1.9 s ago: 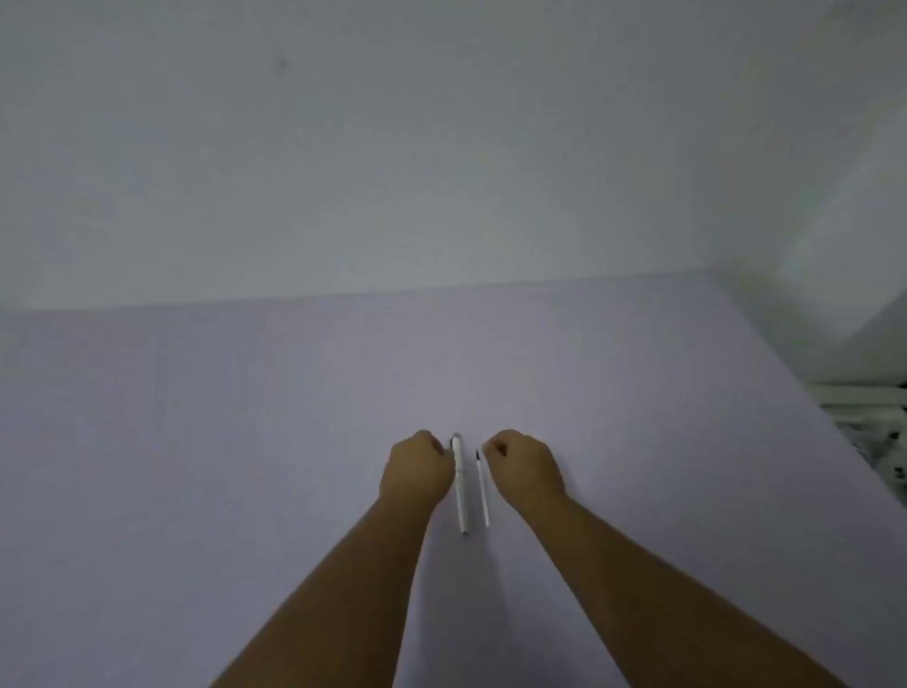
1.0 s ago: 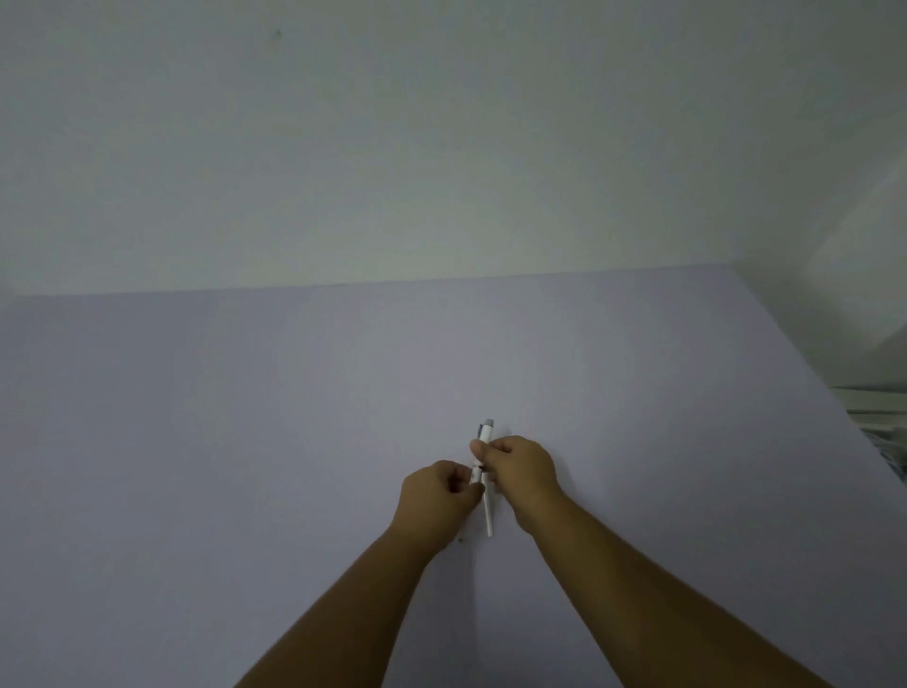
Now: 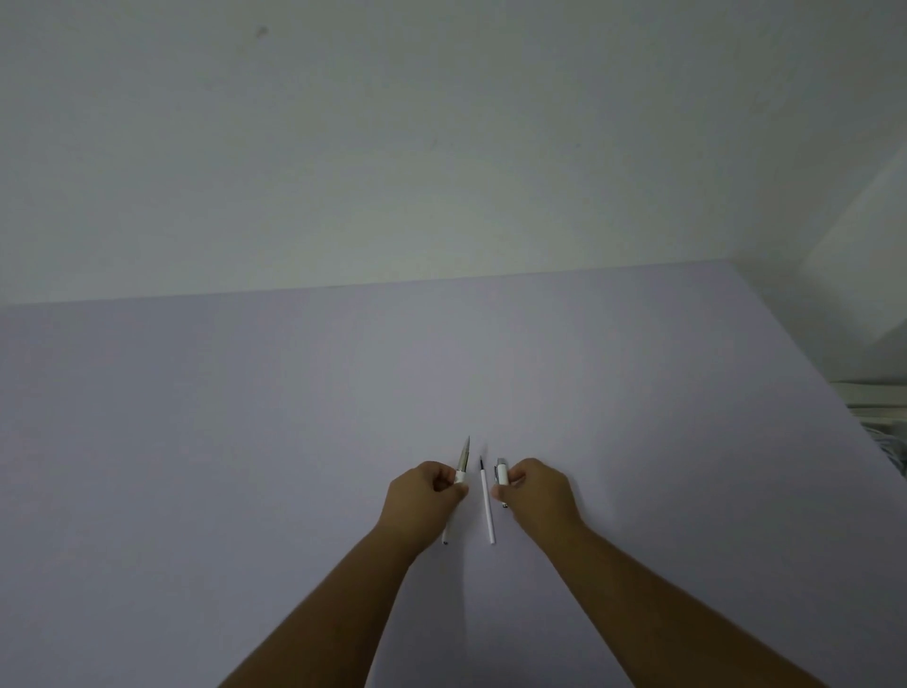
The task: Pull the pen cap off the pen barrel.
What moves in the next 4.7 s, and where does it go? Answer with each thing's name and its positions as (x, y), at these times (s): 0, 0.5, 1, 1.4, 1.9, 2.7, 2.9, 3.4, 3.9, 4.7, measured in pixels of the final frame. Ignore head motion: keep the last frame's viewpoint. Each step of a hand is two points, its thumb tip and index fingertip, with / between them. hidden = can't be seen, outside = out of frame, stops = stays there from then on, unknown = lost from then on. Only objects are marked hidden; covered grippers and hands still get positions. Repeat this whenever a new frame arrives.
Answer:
white pen barrel: (455, 495) (457, 479) (454, 460) (450, 459) (451, 449) (445, 452) (444, 456) (441, 457) (440, 451) (402, 459)
silver pen tip section: (465, 455) (469, 460) (476, 448) (468, 456) (478, 447) (466, 452) (465, 457) (463, 457) (475, 440) (515, 412)
left hand: (461, 480)/(457, 480) (462, 478)/(459, 484) (450, 458)/(460, 471) (450, 453)/(450, 468) (451, 442)/(454, 451) (447, 444)/(448, 451) (447, 448)/(446, 454) (445, 446)/(446, 453) (444, 442)/(444, 453) (420, 446)/(411, 463)
right hand: (494, 488)/(507, 484) (479, 440)/(482, 464) (474, 441)/(465, 448) (467, 445)/(470, 451) (463, 447)/(467, 443) (469, 447)/(472, 445) (462, 440)/(467, 450) (459, 447)/(463, 446) (469, 445)/(469, 437) (514, 408)/(514, 401)

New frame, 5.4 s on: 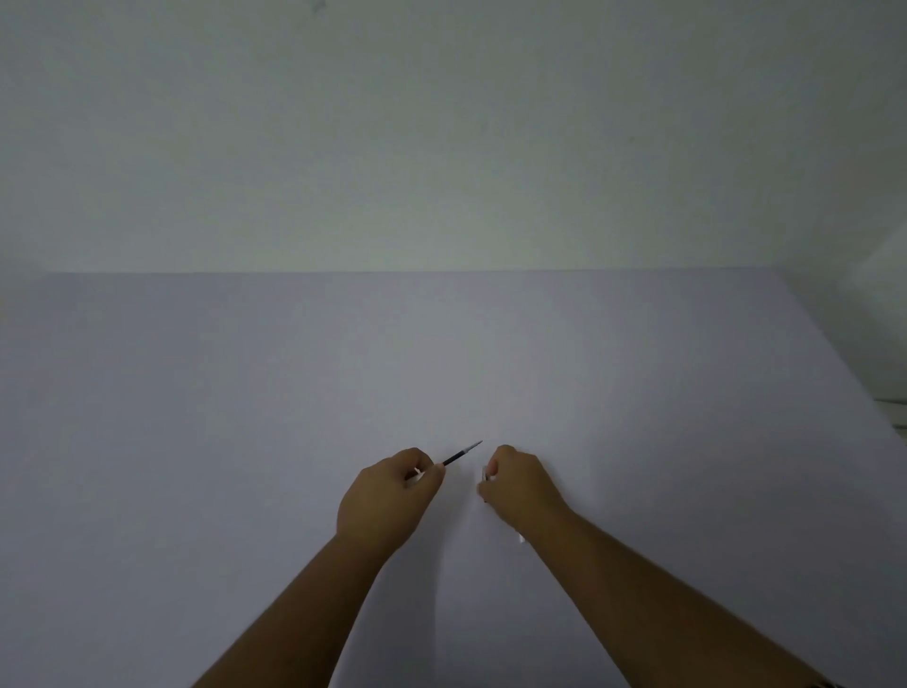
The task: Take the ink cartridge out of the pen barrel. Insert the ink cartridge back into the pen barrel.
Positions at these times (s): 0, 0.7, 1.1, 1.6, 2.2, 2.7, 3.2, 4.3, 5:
white pen barrel: (418, 475) (436, 468) (432, 474) (438, 479) (443, 484) (461, 476) (426, 477) (425, 470) (461, 464)
silver pen tip section: (517, 452) (478, 486) (478, 486) (478, 486) (478, 486) (478, 486) (478, 486) (488, 450) (516, 452)
clear ink cartridge with dark ink: (452, 458) (504, 424) (497, 500) stops
white ink cartridge: (520, 538) (520, 538) (520, 538) (522, 506) (512, 450) (507, 475) (458, 472) (457, 476) (512, 485)
left hand: (436, 462)/(429, 482) (459, 454)/(454, 474) (437, 468)/(441, 484) (442, 474)/(447, 488) (454, 479)/(461, 485) (475, 469)/(482, 480) (439, 473)/(446, 479) (444, 460)/(448, 460) (482, 457)/(486, 460)
right hand: (487, 481)/(493, 473) (524, 408)/(520, 411) (485, 474)/(495, 486) (522, 465)/(525, 482) (520, 428)/(512, 444) (505, 454)/(497, 459) (495, 441)/(487, 443) (482, 447)/(470, 443) (512, 450)/(498, 445)

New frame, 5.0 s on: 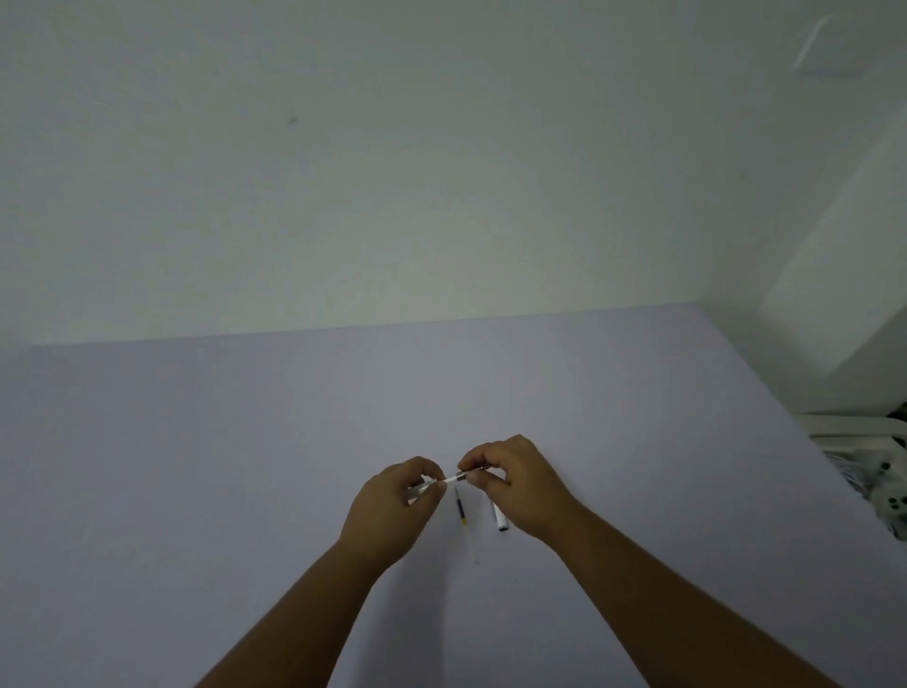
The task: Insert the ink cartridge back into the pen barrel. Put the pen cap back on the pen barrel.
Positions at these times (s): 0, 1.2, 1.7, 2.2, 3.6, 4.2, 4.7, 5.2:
white pen barrel: (424, 487) (443, 478) (440, 474) (442, 480) (442, 479) (448, 485) (420, 488) (432, 480)
white pen cap: (500, 518) (500, 518) (500, 518) (500, 518) (500, 518) (500, 518) (496, 512) (490, 433)
silver pen tip section: (472, 472) (470, 474) (470, 469) (467, 478) (475, 475) (470, 484) (451, 467) (453, 462)
left hand: (442, 479)/(445, 481) (457, 474)/(457, 477) (456, 472)/(456, 473) (455, 478)/(453, 479) (457, 478)/(455, 479) (463, 486)/(457, 485) (429, 482)/(435, 480) (434, 481)/(441, 481)
right hand: (468, 471)/(457, 468) (467, 448)/(472, 486) (463, 462)/(466, 471) (462, 454)/(468, 488) (461, 473)/(467, 485) (466, 475)/(474, 504) (487, 495)/(499, 494) (495, 422)/(493, 422)

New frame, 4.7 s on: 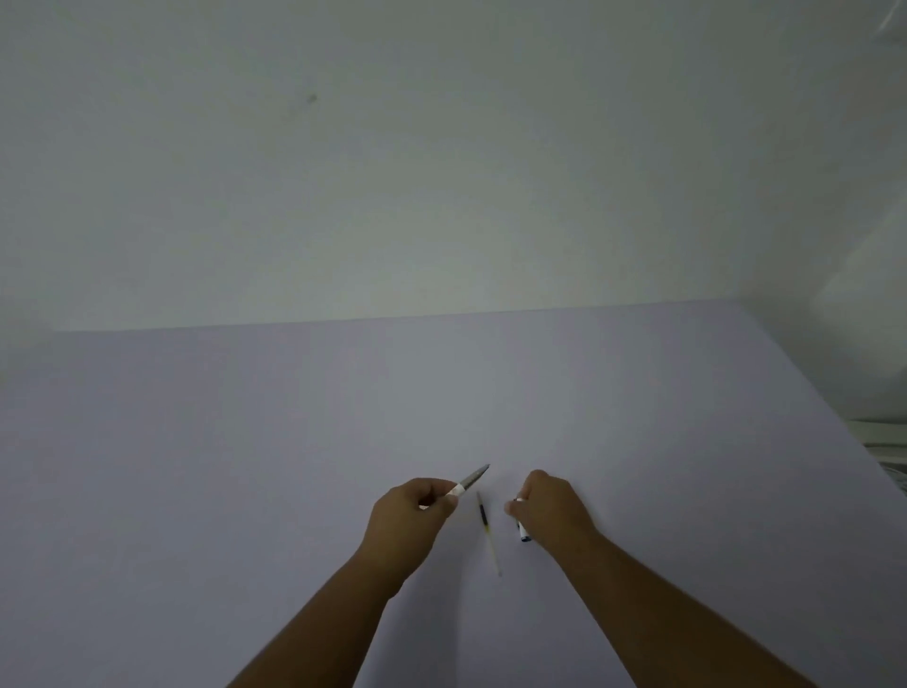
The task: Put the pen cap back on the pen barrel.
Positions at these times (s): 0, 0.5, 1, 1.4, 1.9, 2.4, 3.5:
white pen barrel: (442, 498) (456, 490) (470, 493) (474, 490) (480, 488) (488, 495) (516, 549)
white pen cap: (522, 523) (519, 442) (521, 443) (502, 463) (504, 459) (502, 446) (505, 488)
left hand: (452, 491)/(458, 489) (458, 491)/(464, 491) (471, 496)/(477, 495) (475, 487)/(483, 485) (481, 487)/(488, 482) (499, 499)/(485, 480) (476, 521)/(481, 512)
right hand: (511, 503)/(524, 502) (523, 429)/(521, 429) (525, 429)/(521, 428) (501, 449)/(497, 450) (505, 442)/(500, 445) (494, 475)/(494, 482) (511, 514)/(517, 526)

